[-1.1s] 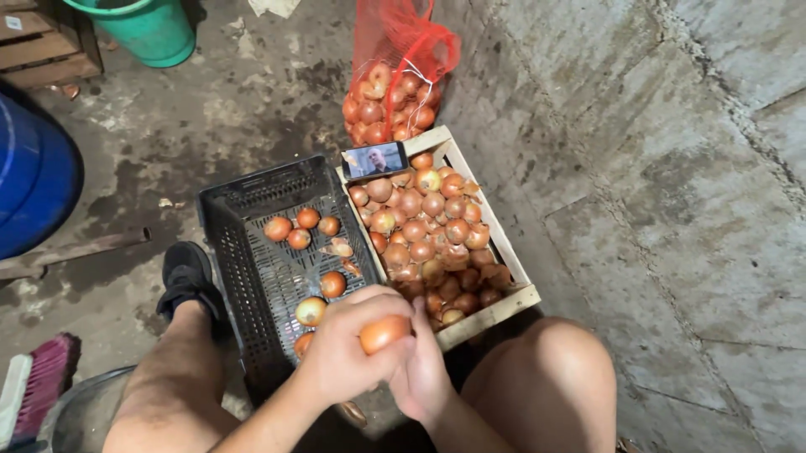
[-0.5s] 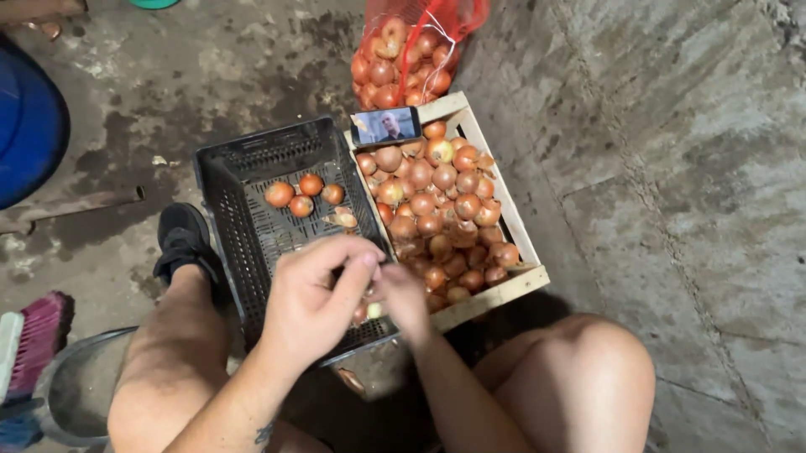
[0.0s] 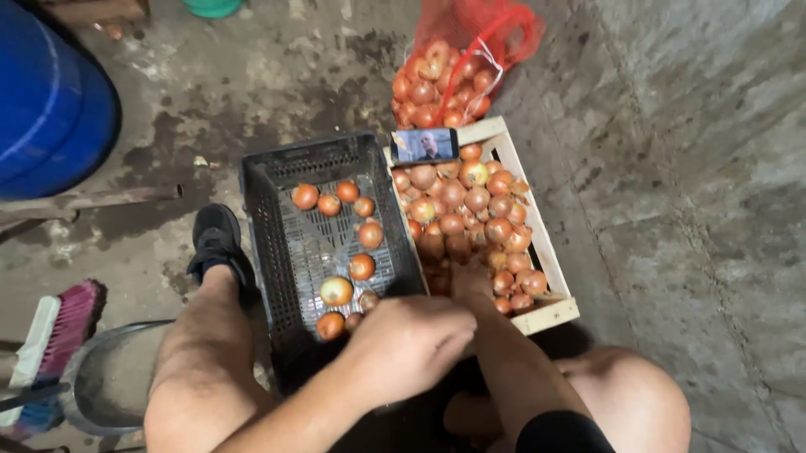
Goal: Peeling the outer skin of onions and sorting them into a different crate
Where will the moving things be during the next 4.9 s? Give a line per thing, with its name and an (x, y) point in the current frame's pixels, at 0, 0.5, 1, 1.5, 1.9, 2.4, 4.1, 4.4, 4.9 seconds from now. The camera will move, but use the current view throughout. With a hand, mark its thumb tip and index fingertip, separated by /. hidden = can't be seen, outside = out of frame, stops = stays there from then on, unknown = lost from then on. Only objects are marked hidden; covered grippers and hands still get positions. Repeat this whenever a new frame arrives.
yellowish onion: hidden hidden (478, 282) (497, 291) (488, 326) (399, 291) hidden (383, 331) (383, 331)
orange and yellow onion: hidden hidden hidden hidden hidden hidden (494, 243) (527, 311) (512, 370)
left hand: (464, 328)/(446, 347) (485, 322)/(492, 310) (505, 312)/(498, 270) (476, 280)/(479, 297) (512, 375)/(500, 302) (418, 308)/(425, 300) (506, 268)/(504, 240) (513, 265)/(527, 291) (522, 344)/(519, 348)
right hand: (454, 273)/(454, 264) (486, 265)/(488, 271) (516, 263)/(498, 269) (498, 294)/(497, 269) (515, 302)/(492, 307) (390, 398)/(386, 370) (513, 347)/(511, 321) (515, 345)/(549, 280) (536, 329)/(528, 343)

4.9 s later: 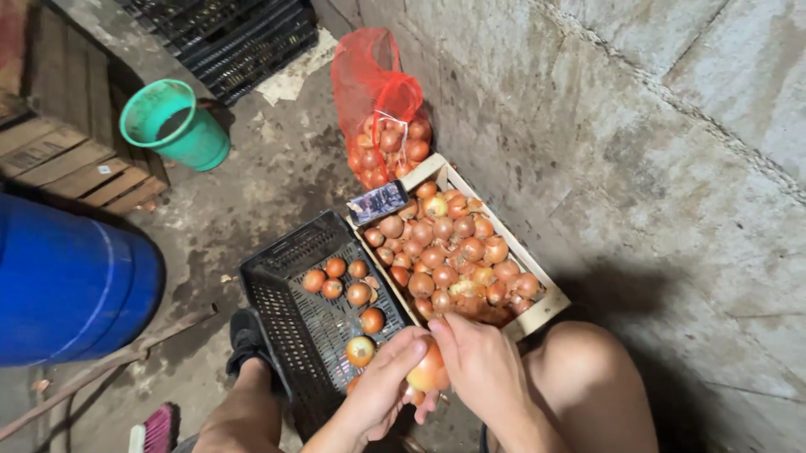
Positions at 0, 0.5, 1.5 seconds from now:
orange and yellow onion: (428, 366) (368, 360) (326, 300)
left hand: (425, 341)/(437, 346) (378, 347)/(375, 338) (364, 328)/(354, 305)
right hand: (436, 325)/(443, 339) (449, 315)/(507, 256) (526, 320)/(516, 304)

